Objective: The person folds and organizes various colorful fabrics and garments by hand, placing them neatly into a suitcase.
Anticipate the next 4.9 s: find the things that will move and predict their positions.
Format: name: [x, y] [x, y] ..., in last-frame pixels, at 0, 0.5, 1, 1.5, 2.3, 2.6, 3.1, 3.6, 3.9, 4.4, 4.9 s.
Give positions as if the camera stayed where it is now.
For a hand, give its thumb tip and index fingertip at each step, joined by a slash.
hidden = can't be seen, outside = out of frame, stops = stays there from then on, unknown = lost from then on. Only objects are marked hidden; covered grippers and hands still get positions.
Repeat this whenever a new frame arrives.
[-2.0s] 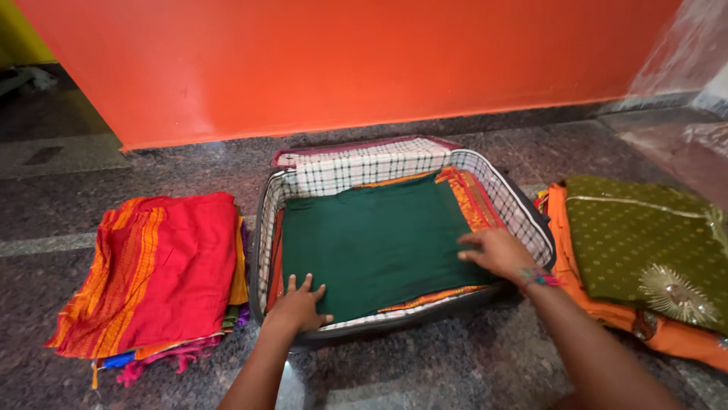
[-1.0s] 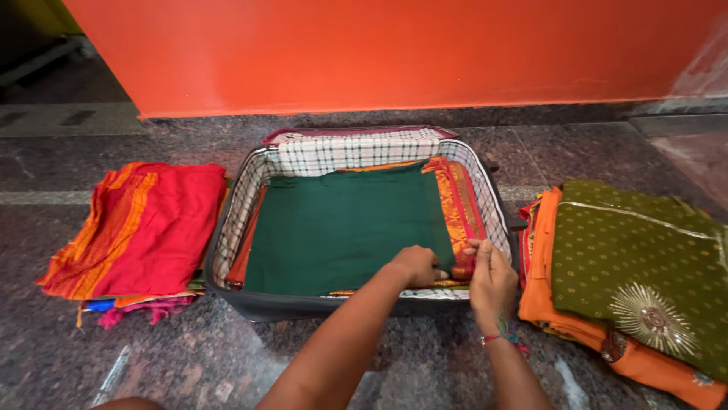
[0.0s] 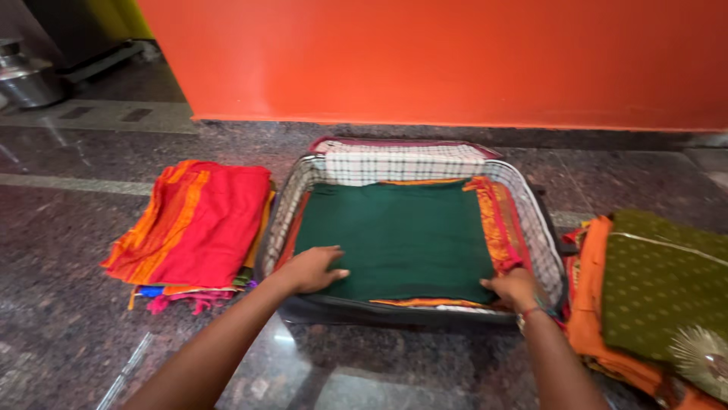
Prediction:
dark green saree with orange-gold and red border: [404, 241] [400, 238] [389, 233] [395, 237] [408, 254] [406, 245] stops
left hand: [351, 274]/[345, 255] [335, 258]/[322, 269] [289, 210]/[322, 222] [307, 249]/[315, 240] [316, 284]/[296, 246] [341, 278]/[340, 236] [333, 284]/[336, 249] [338, 265]/[335, 255] [327, 297]/[336, 256] [314, 256]/[310, 241] [331, 262]/[327, 229]
right hand: [482, 282]/[495, 291] [499, 263]/[503, 263] [305, 263]/[291, 249] [309, 276]/[313, 260] [388, 238]/[396, 218] [377, 238]/[386, 221] [306, 206]/[320, 189] [357, 206]/[374, 189] [364, 226]/[381, 204] [391, 296]/[390, 272] [403, 297]/[393, 274]

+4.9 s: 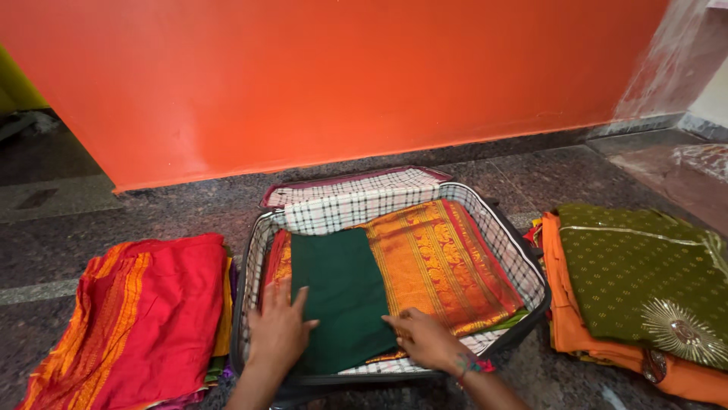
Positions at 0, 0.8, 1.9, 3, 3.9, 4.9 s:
left hand: [316, 325]/[303, 288] [388, 351]/[399, 328] [340, 233]/[333, 231] [360, 360]/[343, 339] [362, 358]/[345, 336] [364, 358]/[344, 344]
right hand: [400, 343]/[384, 319] [400, 356]/[397, 350] [413, 364]/[397, 350] [480, 332]/[478, 314] [489, 288]/[478, 274] [480, 284]/[475, 264]

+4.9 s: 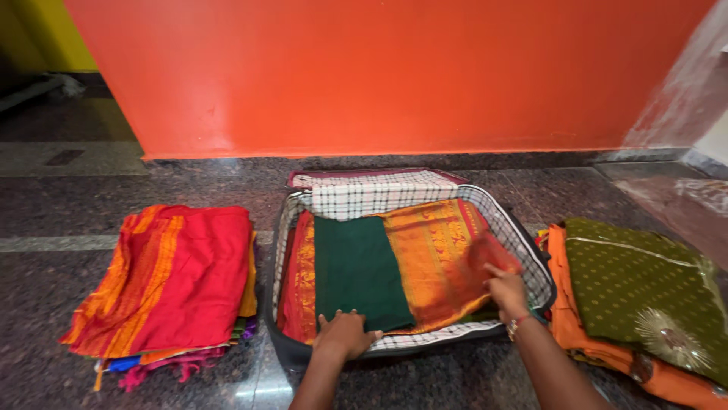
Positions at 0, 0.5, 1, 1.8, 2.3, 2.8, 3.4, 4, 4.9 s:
dark green saree with orange-gold and red border: [396, 271] [396, 270] [365, 271] [343, 265] [344, 269] [337, 273] [337, 273] [337, 273] [344, 247]
left hand: [381, 335]/[362, 322] [305, 271]/[311, 281] [277, 257]/[301, 273] [314, 298]/[324, 281] [327, 315]/[314, 288] [339, 321]/[331, 290] [346, 337]/[328, 293] [349, 337]/[323, 289] [341, 249]/[331, 237]
right hand: [488, 284]/[484, 265] [479, 293]/[474, 280] [394, 264]/[399, 266] [340, 335]/[316, 333] [365, 339]/[352, 326] [363, 296]/[356, 293] [323, 248]/[333, 228] [372, 306]/[391, 280] [371, 207]/[359, 199]

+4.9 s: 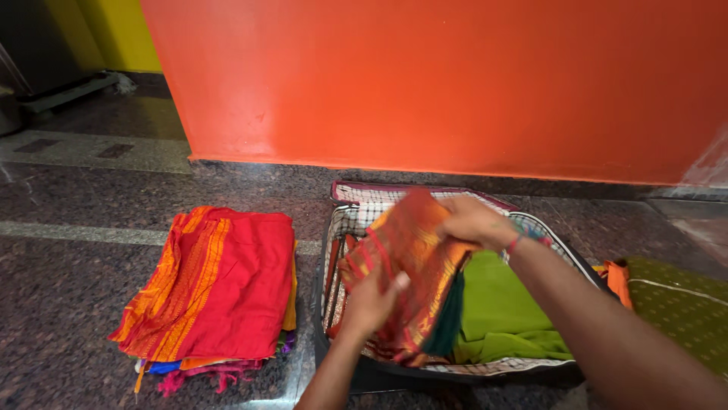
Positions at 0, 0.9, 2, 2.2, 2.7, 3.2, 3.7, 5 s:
dark green saree with orange-gold and red border: [404, 273] [356, 292] [397, 179] [361, 264] [396, 298] [414, 326] [417, 333] [219, 257]
left hand: [407, 277]/[388, 260] [327, 277]/[349, 264] [411, 319]/[438, 323] [321, 288]/[358, 278] [303, 262]/[346, 258] [375, 325]/[370, 288] [378, 311]/[378, 285] [186, 276]/[161, 247]
right hand: [439, 235]/[426, 226] [399, 396]/[412, 316] [439, 156]/[424, 135] [443, 264]/[431, 242] [455, 302]/[442, 292] [460, 332]/[449, 319] [457, 336]/[450, 309] [252, 282]/[276, 260]

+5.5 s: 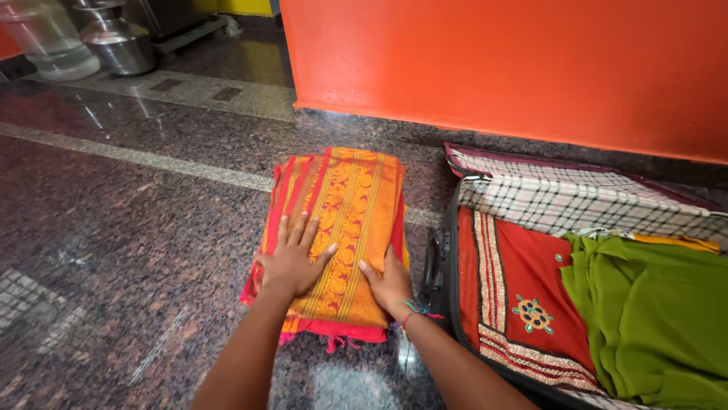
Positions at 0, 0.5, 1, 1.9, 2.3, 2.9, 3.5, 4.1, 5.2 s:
left hand: [335, 251]/[317, 219] [326, 254]/[304, 216] [330, 258]/[304, 223] [441, 270]/[413, 238] [485, 335]/[457, 292] [496, 318]/[512, 285] [479, 320]/[464, 308] [545, 340]/[565, 297] [586, 386]/[541, 353]
right hand: [360, 263]/[383, 239] [324, 231]/[342, 204] [328, 236]/[349, 210] [473, 361]/[484, 367] [538, 391]/[540, 384] outside outside outside outside/[727, 387]

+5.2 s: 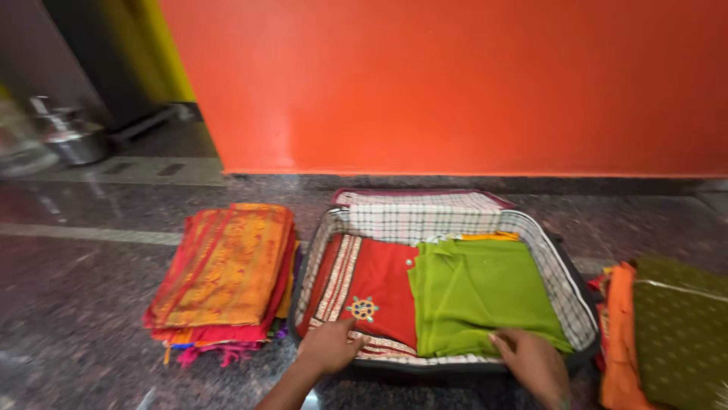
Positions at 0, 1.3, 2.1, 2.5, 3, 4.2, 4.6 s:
lime green folded fabric: [483, 296] [463, 296] [322, 298] [237, 280] [292, 238] [368, 294] [369, 293]
left hand: [366, 340]/[351, 327] [367, 301]/[359, 298] [273, 276]/[290, 267] [168, 246]/[192, 228] [365, 182]/[334, 180] [342, 339]/[326, 316] [343, 320]/[326, 313]
right hand: [494, 339]/[500, 337] [477, 254]/[476, 232] [380, 354]/[366, 310] [324, 338]/[310, 284] [371, 262]/[366, 259] [412, 326]/[421, 322] [410, 325]/[431, 317]

